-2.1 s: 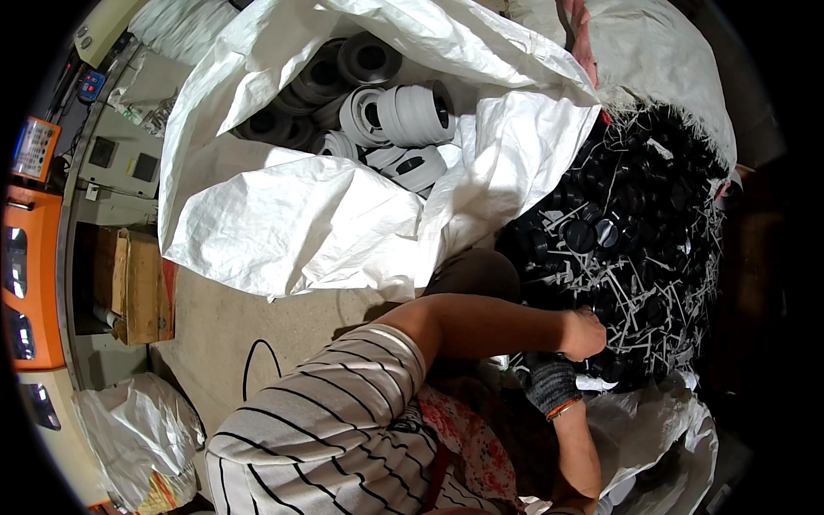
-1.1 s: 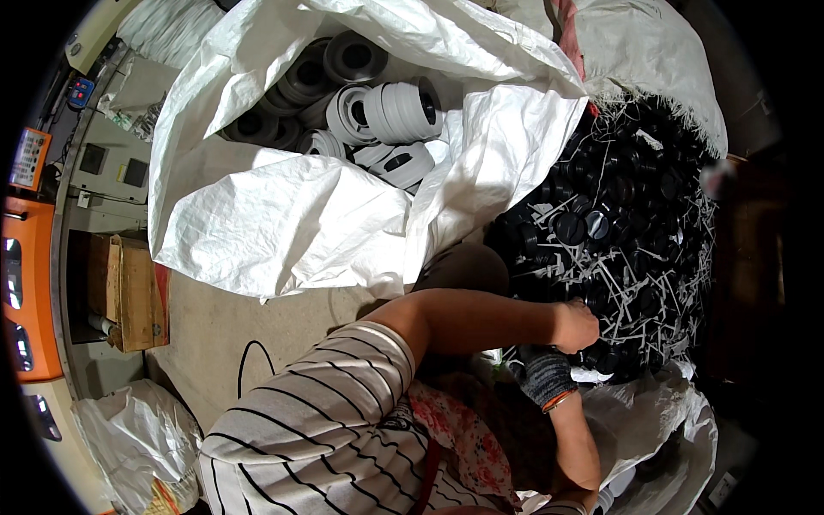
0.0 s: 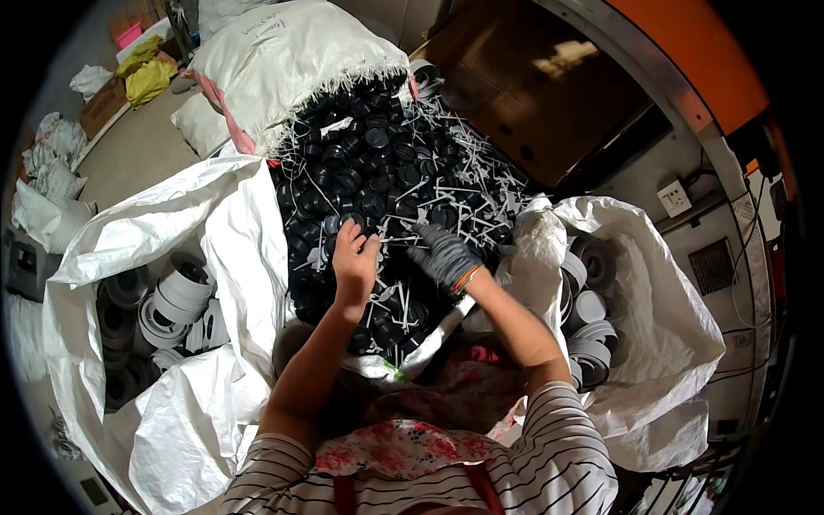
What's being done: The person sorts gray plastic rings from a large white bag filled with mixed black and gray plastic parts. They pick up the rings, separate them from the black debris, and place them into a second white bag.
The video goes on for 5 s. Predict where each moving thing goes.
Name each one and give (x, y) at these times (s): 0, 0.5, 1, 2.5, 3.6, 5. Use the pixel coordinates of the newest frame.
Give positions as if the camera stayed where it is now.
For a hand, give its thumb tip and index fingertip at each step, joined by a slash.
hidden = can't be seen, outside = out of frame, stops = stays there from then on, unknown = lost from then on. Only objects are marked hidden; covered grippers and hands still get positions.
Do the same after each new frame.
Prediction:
gray plastic ring: hidden (450, 97) (443, 101) (349, 236) (369, 266) (375, 250)
left hand: (375, 237)/(353, 221) (363, 245)/(345, 234) (364, 264)/(356, 254) (347, 239)/(356, 233) (368, 279)/(372, 265) (354, 326)/(331, 264)
right hand: (412, 252)/(419, 227) (447, 175)/(453, 162) (442, 122)/(442, 113) (414, 219)/(438, 197) (376, 297)/(385, 247) (373, 282)/(390, 237)

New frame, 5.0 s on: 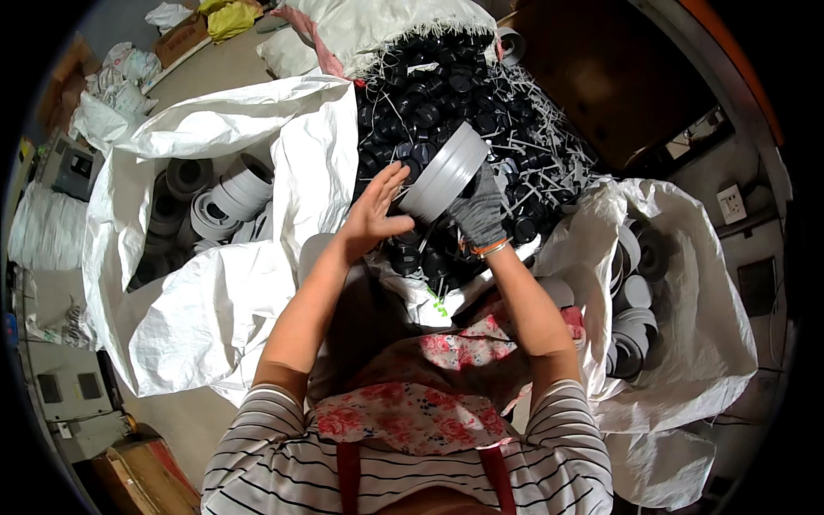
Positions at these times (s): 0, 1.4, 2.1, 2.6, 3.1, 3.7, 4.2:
gray plastic ring: (444, 173) (444, 184) (435, 183) (288, 146) (242, 207) stops
left hand: (411, 224)/(401, 167) (411, 237)/(416, 180) (424, 239)/(418, 178) (308, 206)/(257, 168) (421, 211)/(420, 196) (418, 241)/(430, 224) (418, 243)/(430, 226)
right hand: (437, 192)/(462, 155) (433, 206)/(449, 168) (431, 197)/(443, 172) (441, 179)/(427, 193) (432, 198)/(426, 208) (426, 271)/(424, 254) (417, 268)/(419, 249)

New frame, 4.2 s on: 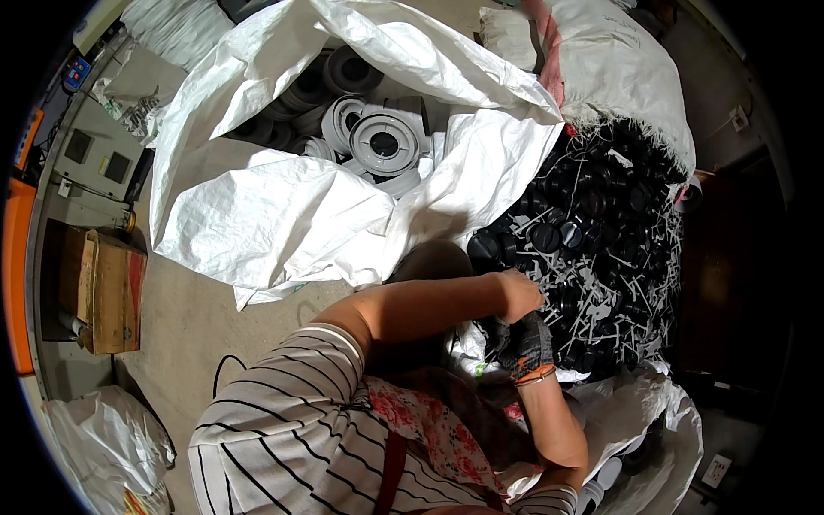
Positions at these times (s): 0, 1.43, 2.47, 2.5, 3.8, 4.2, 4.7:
bunch of gray plastic sprues: hidden hidden hidden hidden (670, 309) (609, 286) (599, 271)
left hand: (513, 312)/(532, 303) (515, 308)/(530, 302) (451, 48)/(414, 29) (462, 57)/(428, 35) (578, 225)/(574, 215) (575, 211)/(568, 201) (580, 210)/(574, 202)
right hand: (487, 320)/(500, 303) (492, 326)/(498, 302) (494, 273)/(488, 271) (497, 273)/(492, 270) (663, 318)/(665, 320) (599, 299)/(610, 301) (590, 297)/(616, 279)

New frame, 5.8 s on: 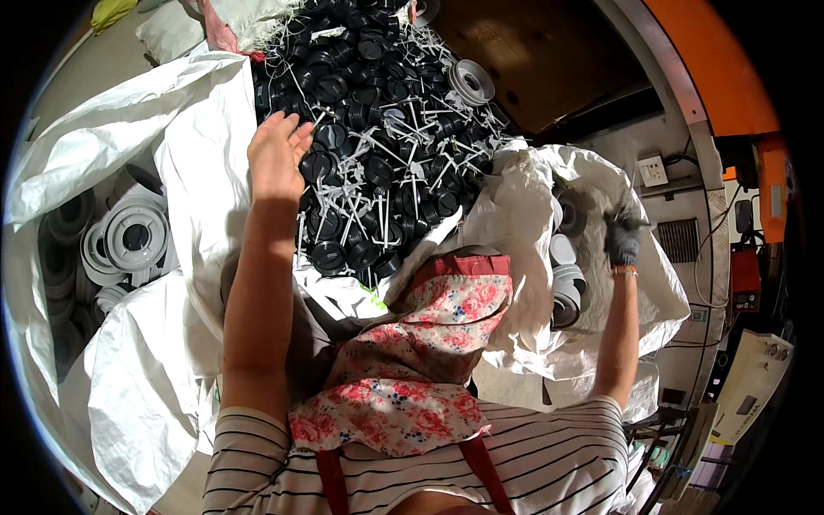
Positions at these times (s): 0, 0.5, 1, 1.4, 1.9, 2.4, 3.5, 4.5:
bunch of gray plastic sprues: hidden hidden hidden (452, 110) (365, 91) (319, 102) (570, 255) (570, 255)
white woven bag of gray parts: (575, 257) (575, 257) (575, 257) (575, 257) (575, 257) (575, 257) (575, 257) (577, 288)
left hand: (292, 119)/(284, 114) (331, 133)/(325, 126) (383, 199)/(376, 172) (390, 226)/(389, 197) (397, 244)/(398, 223) (391, 226)/(395, 214) (361, 259)/(375, 231) (372, 260)/(379, 229)
right hand: (597, 227)/(607, 214) (453, 162)/(463, 126) (418, 124)/(425, 106) (436, 125)/(440, 109) (366, 117)/(363, 105) (344, 120)/(329, 106) (602, 250)/(613, 246) (484, 340)/(496, 323)

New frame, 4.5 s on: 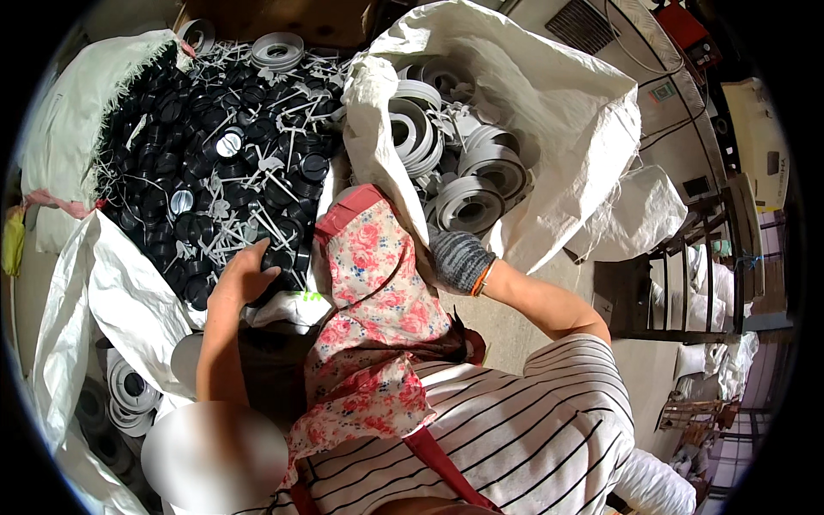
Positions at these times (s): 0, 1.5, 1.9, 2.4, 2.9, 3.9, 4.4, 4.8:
bunch of gray plastic sprues: hidden (207, 207) (216, 206) (234, 179) (470, 125) hidden hidden hidden
gray plastic sprue: hidden hidden hidden hidden hidden (227, 143) (292, 87) (462, 114)
thin gray plastic stick: hidden (267, 238) (264, 236) (258, 228) (252, 228) (241, 222) (251, 223) (258, 205)
white woven bag of gray parts: (489, 144) (359, 138) stops
left hand: (274, 270)/(264, 240) (306, 272)/(304, 262) (303, 264)/(304, 254) (296, 260)/(298, 249) (298, 265)/(296, 247) (275, 251)/(275, 236) (286, 266)/(279, 248) (281, 242)/(276, 217)
right hand: (427, 264)/(430, 238) (226, 227)/(217, 197) (235, 208)/(228, 207) (222, 146)/(222, 145) (502, 90)/(503, 75) (221, 143)/(218, 124) (298, 64)/(294, 55) (501, 111)/(504, 91)

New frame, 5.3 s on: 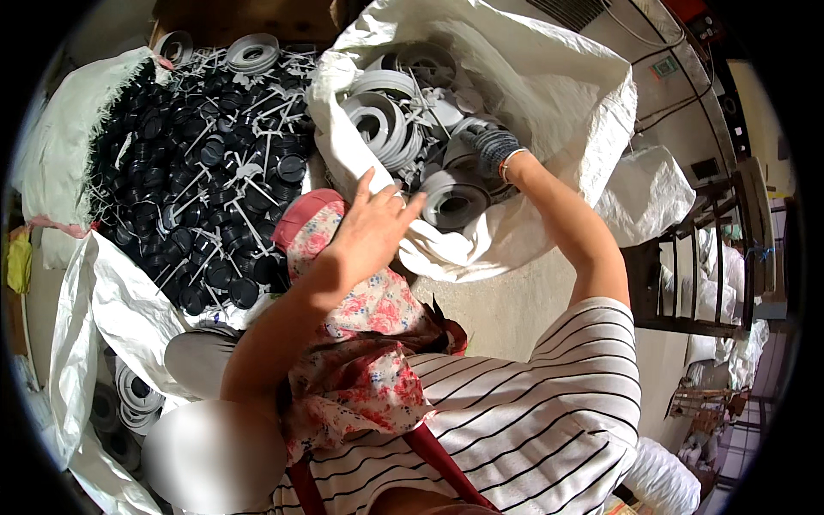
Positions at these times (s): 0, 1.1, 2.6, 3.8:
gray plastic ring: (471, 142) (460, 199) (454, 199) (260, 54)
white woven bag of gray parts: (470, 139) (465, 169) (466, 166) (468, 154)
left hand: (391, 229)/(414, 202) (371, 269)/(380, 260) (366, 270)/(376, 260) (366, 265)/(376, 259)
right hand: (481, 161)/(466, 138) (474, 228)/(479, 194) (450, 208)/(465, 188) (425, 192)/(407, 164)

